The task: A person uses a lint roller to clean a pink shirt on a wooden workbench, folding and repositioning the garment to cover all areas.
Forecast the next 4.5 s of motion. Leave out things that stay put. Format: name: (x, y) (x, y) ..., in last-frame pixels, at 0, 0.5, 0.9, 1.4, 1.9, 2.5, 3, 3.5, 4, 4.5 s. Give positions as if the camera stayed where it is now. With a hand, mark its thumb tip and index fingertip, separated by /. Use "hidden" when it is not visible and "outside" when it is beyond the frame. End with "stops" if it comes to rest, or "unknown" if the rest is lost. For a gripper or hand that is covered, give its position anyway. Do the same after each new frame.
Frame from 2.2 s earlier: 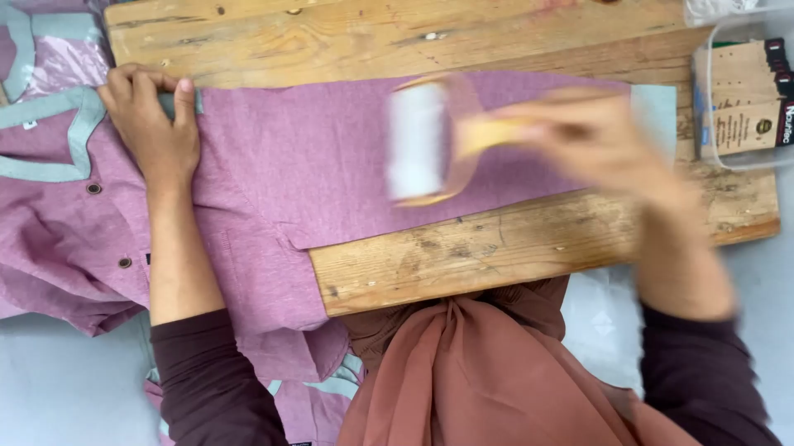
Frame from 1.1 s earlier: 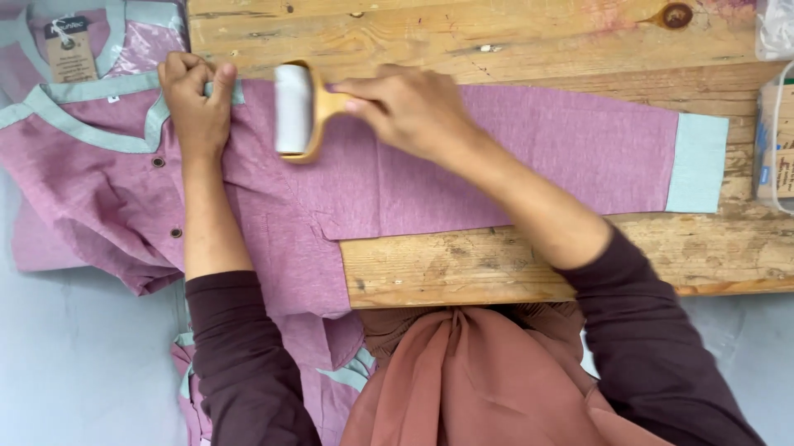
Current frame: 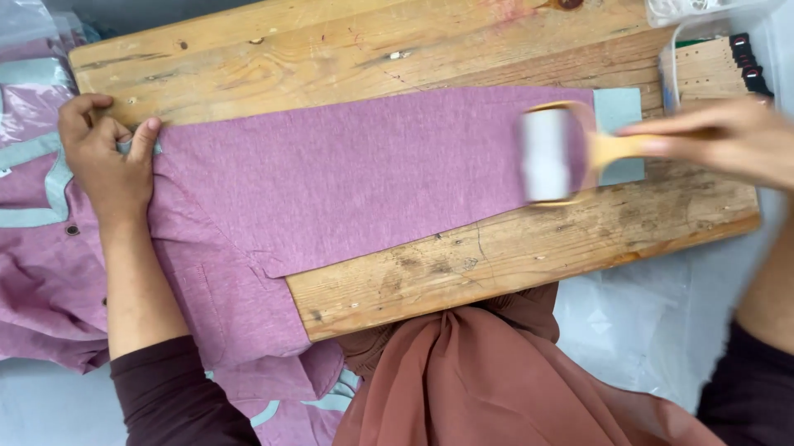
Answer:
lint roller with yellow handle: (581, 150) (230, 157) (589, 116) (293, 222) (583, 131) (301, 182) (468, 128) (631, 215) (632, 142) (280, 226)
left hand: (157, 117)/(125, 152) (141, 117)/(127, 147) (143, 116)/(124, 146) (139, 115)/(125, 144) (139, 116)/(123, 141) (141, 113)/(127, 140) (136, 113)/(127, 140) (136, 117)/(129, 143) (129, 116)/(123, 145) (139, 112)/(130, 136)
right hand: (640, 152)/(615, 133) (275, 149)/(261, 132) (621, 115)/(605, 95) (333, 200)/(316, 188) (654, 174)/(630, 137) (352, 207)/(325, 182) (500, 163)/(494, 132) (654, 256)/(654, 218) (641, 194)/(650, 158) (326, 237)/(299, 219)

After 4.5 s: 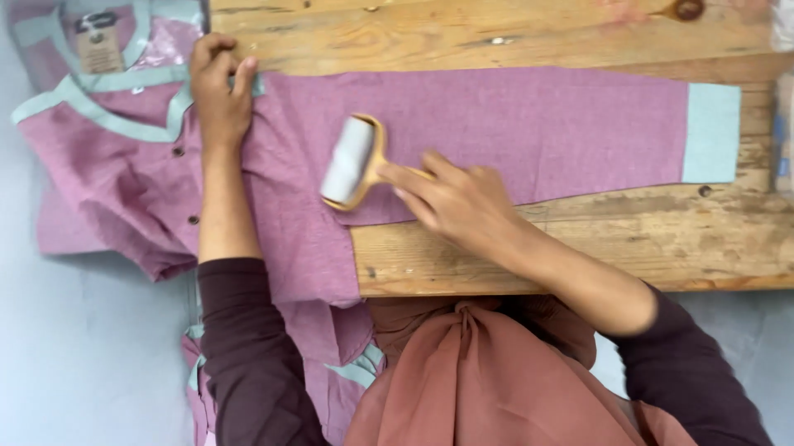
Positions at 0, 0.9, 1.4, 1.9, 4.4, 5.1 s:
lint roller with yellow handle: (368, 167) (326, 88) (761, 182) outside stops
pink long-sleeved shirt with grey trim: (292, 186) (296, 178) (297, 177) (320, 193) (600, 242) (644, 195)
left hand: (251, 56)/(239, 77) (262, 59)/(236, 79) (242, 56)/(234, 74) (259, 126)/(256, 135) (272, 203)/(279, 196) (263, 129)/(245, 107)
right hand: (402, 191)/(381, 169) (362, 111)/(341, 87) (776, 246)/outside (744, 119)/outside outside (567, 198)/(597, 106)

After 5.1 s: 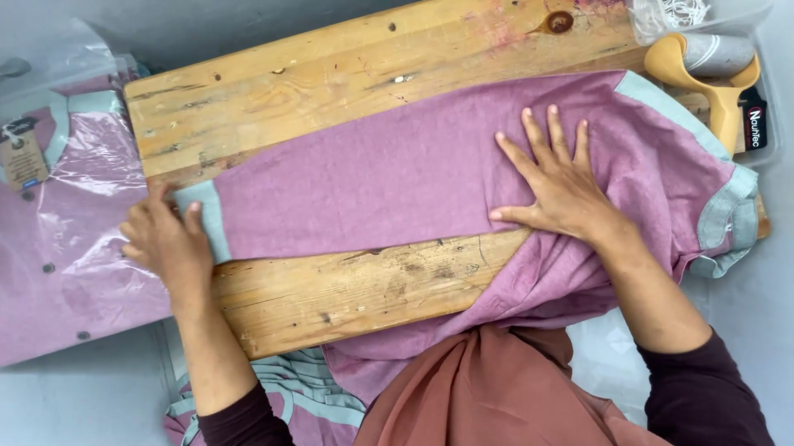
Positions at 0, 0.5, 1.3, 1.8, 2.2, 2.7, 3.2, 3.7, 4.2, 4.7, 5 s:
lint roller with yellow handle: (712, 78) (712, 78) (316, 200) (561, 191) (283, 242) (549, 188) (334, 175) (505, 129) (609, 101) (477, 108) (558, 140)
pink long-sleeved shirt with grey trim: (558, 204) (562, 204) (534, 196) (525, 224) (531, 204) (506, 219) (540, 217) (553, 210) (556, 206) (550, 211) (529, 215)
left hand: (197, 205)/(175, 189) (181, 218)/(163, 199) (172, 210)/(143, 186) (173, 212)/(144, 189) (171, 208)/(152, 189) (179, 208)/(161, 188) (178, 207)/(151, 184) (177, 208)/(151, 186) (175, 208)/(154, 189) (170, 209)/(151, 190) (165, 213)/(146, 188)
right hand: (491, 219)/(498, 132) (693, 133)/(673, 136) (369, 189)/(367, 182) (604, 202)/(579, 175) (308, 246)/(295, 225) (588, 194)/(561, 163) (355, 167)/(344, 159) (542, 122)/(530, 102) (644, 82)/(640, 67) (512, 108)/(503, 95) (596, 134)/(585, 113)

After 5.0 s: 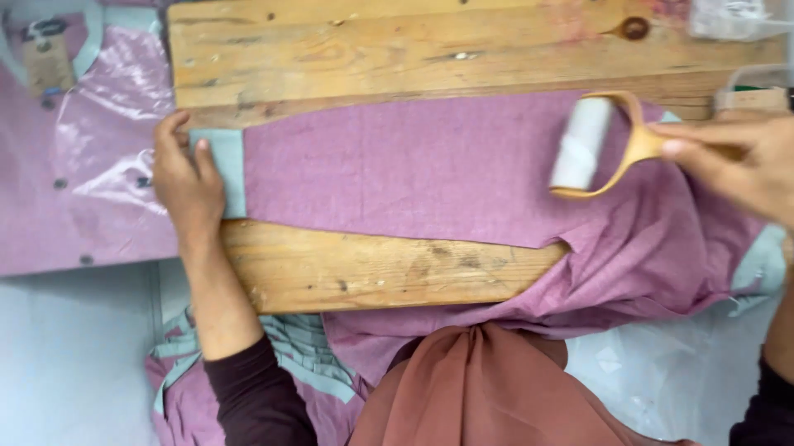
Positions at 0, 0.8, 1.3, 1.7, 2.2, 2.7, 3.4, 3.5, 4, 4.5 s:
lint roller with yellow handle: (618, 146) (536, 163) (301, 175) (494, 196) (448, 197) (494, 194) (467, 182) (377, 175) (422, 165) (431, 140)
pink long-sleeved shirt with grey trim: (571, 217) (567, 219) (570, 207) (577, 255) (620, 223) (585, 251) (571, 246) (575, 202) (562, 229) (552, 221)
left hand: (197, 145)/(184, 114) (195, 142)/(178, 117) (188, 140)/(177, 114) (190, 144)/(173, 115) (190, 140)/(175, 114) (188, 143)/(173, 113) (182, 142)/(160, 117) (182, 140)/(158, 114) (181, 137)/(159, 112) (179, 140)/(163, 117)
right hand: (667, 145)/(657, 122) (579, 173)/(563, 148) (324, 174)/(309, 158) (533, 210)/(518, 185) (481, 202)/(464, 182) (532, 202)/(507, 183) (503, 188)/(484, 168) (405, 177)/(390, 165) (451, 167)/(436, 154) (460, 135)/(442, 124)

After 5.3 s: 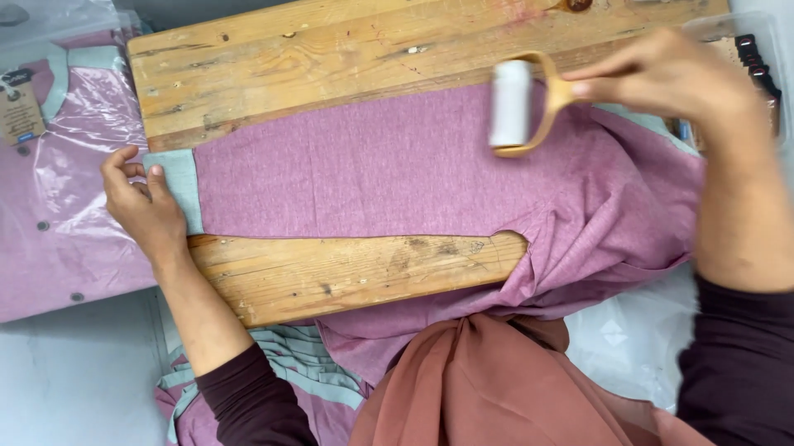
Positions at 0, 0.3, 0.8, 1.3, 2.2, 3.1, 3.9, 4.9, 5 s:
lint roller with yellow handle: (538, 100) (403, 103) (529, 148) (551, 168) (442, 188) (429, 118) (737, 73) (750, 71) (750, 71)
pink long-sleeved shirt with grey trim: (540, 198) (521, 198) (538, 211) (541, 226) (549, 244) (535, 203) (524, 204) (218, 357) (207, 362)
left hand: (151, 169)/(134, 149) (152, 172)/(138, 156) (152, 171)/(138, 156) (150, 171)/(139, 158) (144, 169)/(128, 157) (147, 170)/(131, 158) (510, 117)/(508, 81) (3, 363)/outside outside
right hand: (581, 95)/(572, 80) (433, 103)/(426, 88) (569, 151)/(551, 132) (590, 178)/(569, 152) (475, 197)/(462, 179) (458, 112)/(446, 99) (742, 130)/outside (423, 351)/(406, 346) (411, 369)/(393, 367)

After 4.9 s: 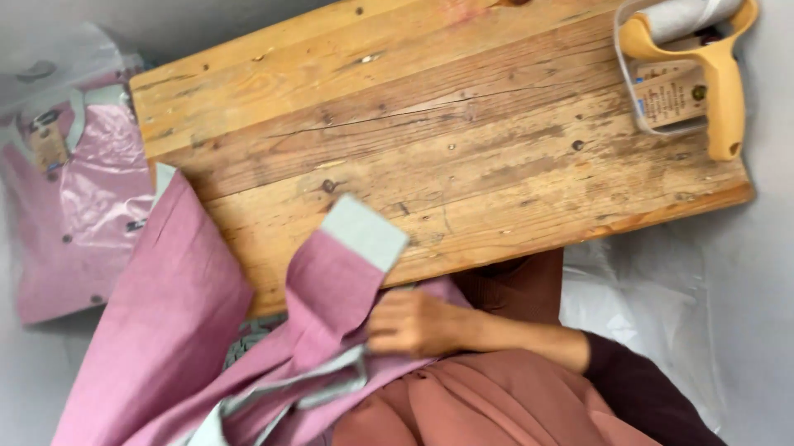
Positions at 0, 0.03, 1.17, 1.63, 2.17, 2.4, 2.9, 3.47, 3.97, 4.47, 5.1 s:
lint roller with yellow handle: (702, 50) (702, 50) (702, 50) (702, 50) (702, 50) (702, 50) (702, 50) (702, 50) (702, 50) (467, 77) (230, 121)
pink long-sleeved shirt with grey trim: (223, 359) (214, 364) (363, 309) (394, 272) (389, 192) (389, 192) (397, 184) (393, 208) (393, 208) (410, 191) (407, 197)
left hand: (44, 364)/(35, 364) (36, 369)/(28, 369) (14, 371)/(36, 360) (39, 266)/(61, 271) (150, 151)/(118, 130) (147, 335)/(142, 339) (264, 326)/(255, 323) (235, 315)/(216, 305) (212, 256)/(201, 248) (220, 127)/(204, 136) (215, 107)/(201, 124)
right hand: (382, 344)/(372, 341) (369, 361)/(359, 361) (703, 250)/(668, 234) unknown

